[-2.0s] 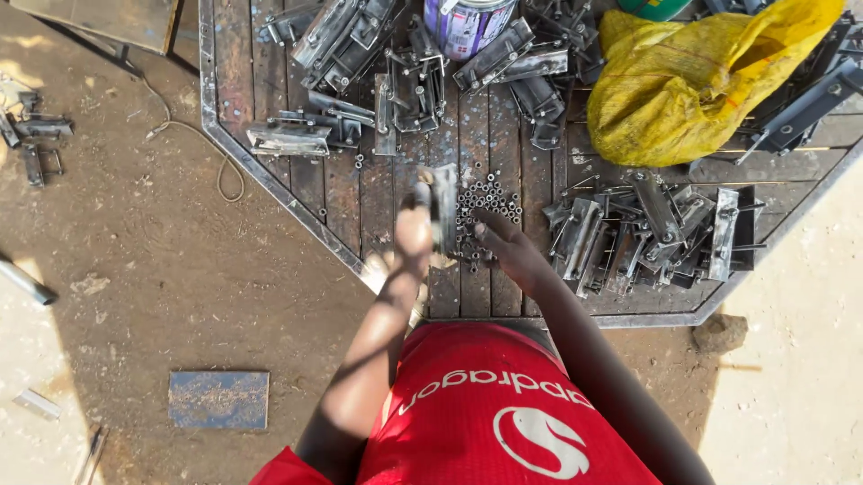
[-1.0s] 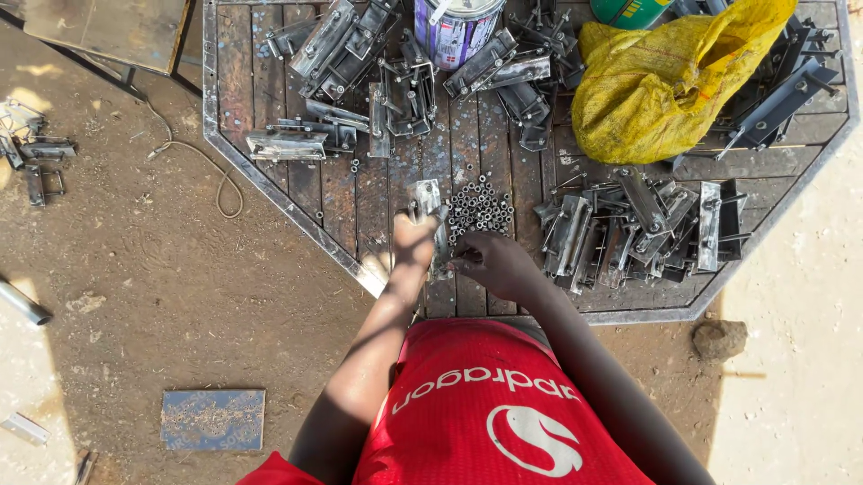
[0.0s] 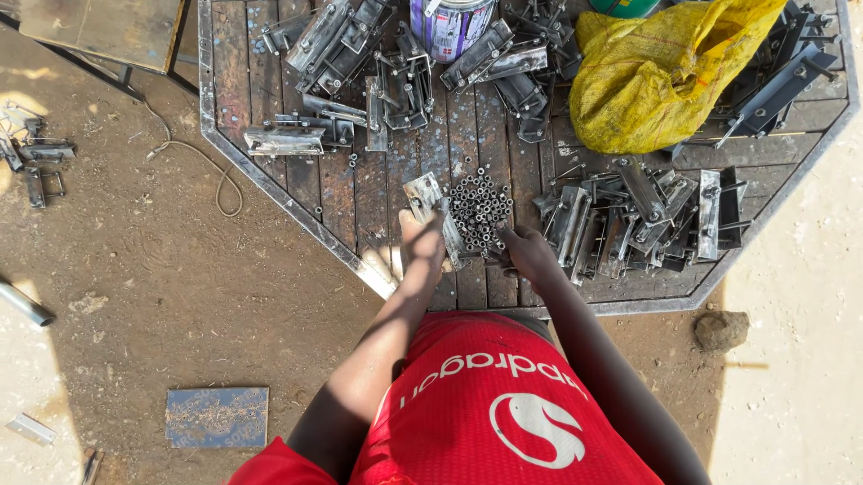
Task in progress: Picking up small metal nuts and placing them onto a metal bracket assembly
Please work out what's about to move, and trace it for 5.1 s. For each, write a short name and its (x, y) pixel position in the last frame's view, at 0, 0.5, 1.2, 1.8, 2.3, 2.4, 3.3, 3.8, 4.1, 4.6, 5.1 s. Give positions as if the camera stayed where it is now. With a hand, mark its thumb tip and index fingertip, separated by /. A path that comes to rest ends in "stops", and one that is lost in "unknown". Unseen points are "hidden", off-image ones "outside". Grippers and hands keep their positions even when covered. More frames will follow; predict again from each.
steel angle bracket with bolts: (437, 221) (447, 228) (461, 233) (462, 235) (458, 231) (453, 231) (439, 232) stops
left hand: (434, 215)/(407, 213) (433, 212)/(424, 213) (427, 223)/(433, 220) (442, 222)/(446, 224) (482, 217)/(465, 230) (484, 209)/(461, 223) (443, 201)/(412, 212) (453, 196)/(420, 211) (452, 195)/(419, 212) (455, 185)/(423, 207) (453, 194)/(420, 213)
right hand: (497, 225)/(506, 234) (487, 228)/(519, 205) (476, 229)/(473, 208) (470, 234)/(482, 213) (462, 255)/(470, 244) (463, 255)/(469, 240) (480, 232)/(480, 238) (476, 239)/(470, 234) (475, 233)/(467, 234) (475, 243)/(461, 237) (476, 248)/(462, 242)

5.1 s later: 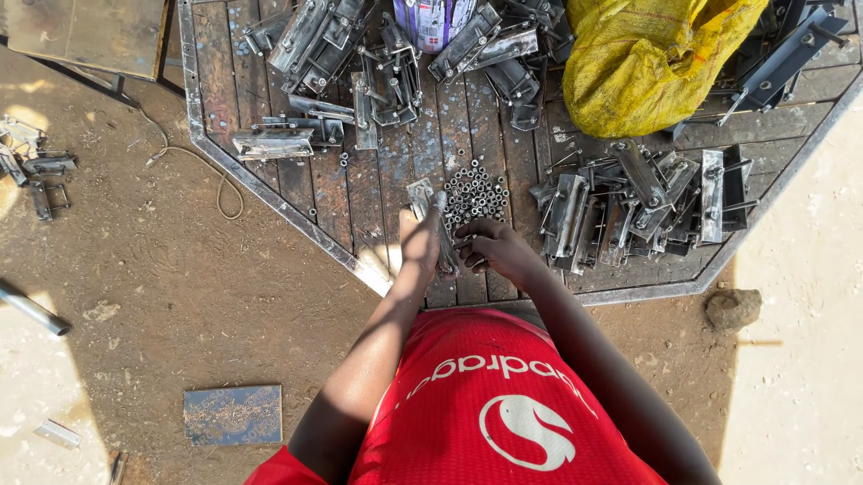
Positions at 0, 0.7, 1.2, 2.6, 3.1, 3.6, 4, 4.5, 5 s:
steel angle bracket with bolts: (434, 226) (439, 232) (437, 234) (457, 244) stops
left hand: (445, 187)/(414, 207) (455, 197)/(433, 215) (444, 201)/(415, 215) (486, 213)/(456, 200) (478, 209)/(439, 203) (477, 206)/(440, 203) (473, 213)/(439, 205) (476, 215)/(445, 207) (483, 215)/(452, 206)
right hand: (471, 241)/(457, 235) (472, 243)/(462, 241) (475, 247)/(461, 247) (482, 217)/(483, 217) (487, 215)/(489, 212) (489, 210)/(487, 216) (488, 219)/(486, 216) (488, 217)/(487, 213) (494, 215)/(489, 221)

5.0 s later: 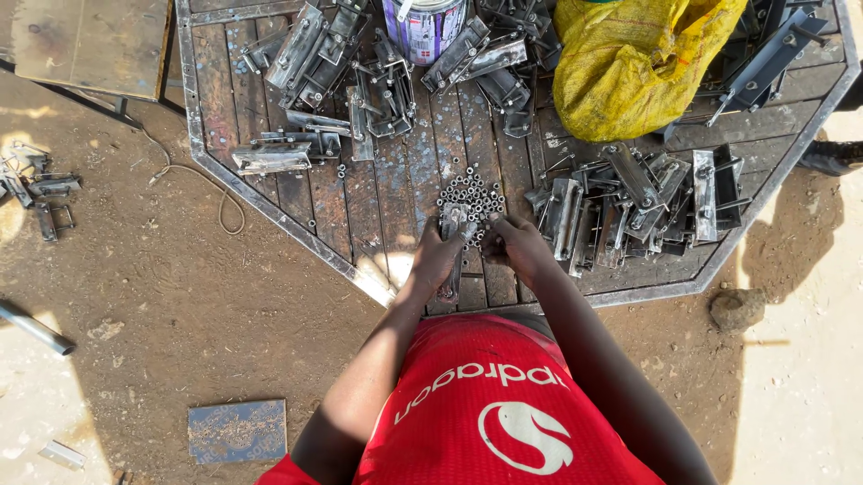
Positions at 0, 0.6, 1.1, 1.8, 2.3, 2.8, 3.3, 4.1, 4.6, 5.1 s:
steel angle bracket with bolts: (452, 251) (453, 251) (452, 250) (449, 248) (459, 254) (431, 237) (432, 235) (426, 235) (426, 235) (454, 261)
left hand: (478, 219)/(448, 212) (482, 215)/(441, 208) (480, 216)/(442, 210) (472, 212)/(433, 211) (461, 216)/(469, 227) (417, 220)/(433, 219) (413, 211)/(430, 218) (404, 208)/(420, 221) (414, 213)/(419, 225) (466, 242)/(435, 242)
right hand: (489, 220)/(485, 226) (487, 223)/(484, 222) (488, 220)/(487, 219) (489, 214)/(486, 216) (488, 211)/(480, 206) (468, 245)/(466, 257) (465, 250)/(465, 255) (466, 252)/(465, 255) (472, 240)/(472, 248) (473, 251)/(470, 256)

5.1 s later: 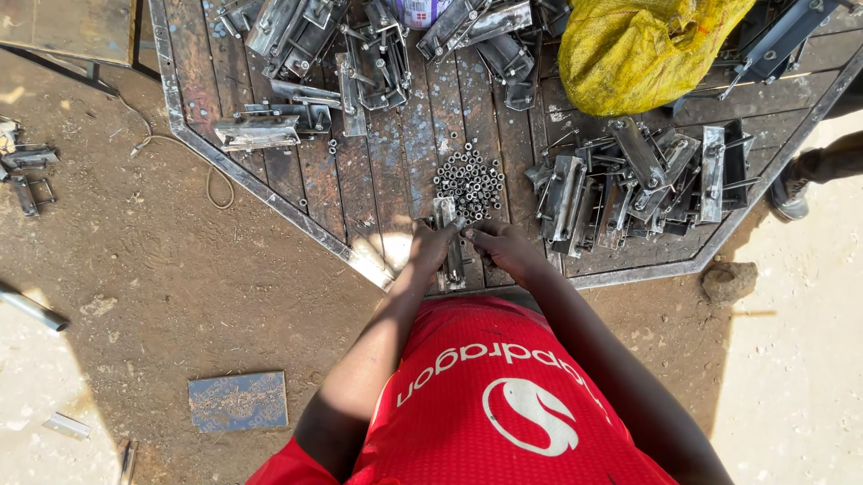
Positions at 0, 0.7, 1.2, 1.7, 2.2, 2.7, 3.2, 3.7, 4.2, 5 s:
steel angle bracket with bolts: (449, 242) (454, 226) (503, 207) (593, 183) (595, 191) stops
steel angle bracket with bolts: (351, 94) (351, 94) (351, 94) (351, 94) (351, 94) (350, 91) (363, 159) (453, 203) (442, 221) (429, 223)
left hand: (462, 224)/(430, 223) (459, 215)/(442, 211) (494, 189)/(492, 188) (473, 181)/(472, 190) (401, 159)/(400, 168) (360, 101)/(339, 98) (362, 174)/(366, 172) (424, 210)/(422, 204) (460, 205)/(447, 213) (439, 213)/(431, 226)
right hand: (469, 233)/(465, 238) (475, 226)/(471, 215) (488, 219)/(505, 218) (559, 193)/(568, 191) (461, 188)/(468, 174) (491, 191)/(486, 187) (474, 200)/(471, 197) (468, 213)/(465, 199) (455, 238)/(449, 226) (492, 216)/(484, 214)

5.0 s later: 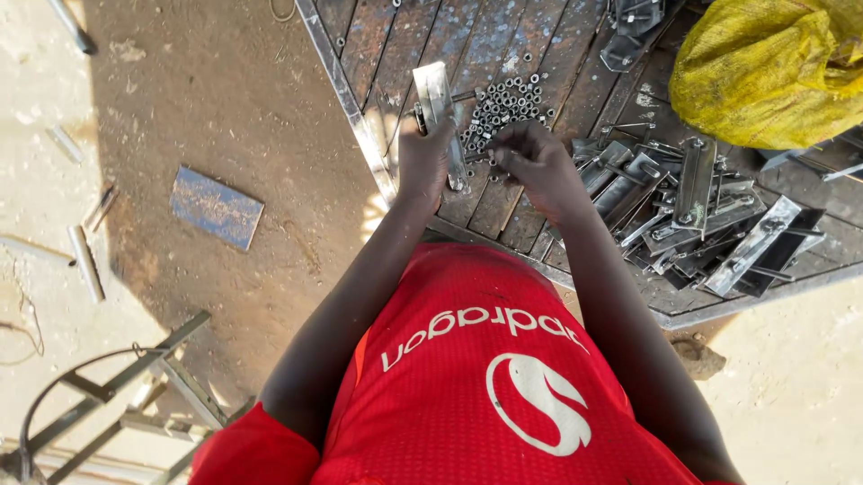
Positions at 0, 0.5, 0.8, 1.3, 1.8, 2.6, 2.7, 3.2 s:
steel angle bracket with bolts: (441, 127) (471, 134) (490, 136) (460, 146) (480, 165) (488, 167) stops
small metal nut: hidden hidden hidden (518, 167) (533, 143) (539, 158) (535, 151) hidden
left hand: (453, 119)/(441, 131) (486, 119)/(473, 112) (505, 125)/(473, 109) (478, 125)/(445, 124) (501, 154)/(475, 128) (509, 158)/(481, 133) (510, 156)/(492, 136) (497, 144)/(505, 147)
right hand: (501, 151)/(495, 145) (513, 154)/(507, 164) (529, 161)/(523, 155) (514, 171)/(508, 176) (531, 146)/(523, 154) (530, 160)/(534, 152) (536, 156)/(540, 144) (536, 158)/(526, 121)

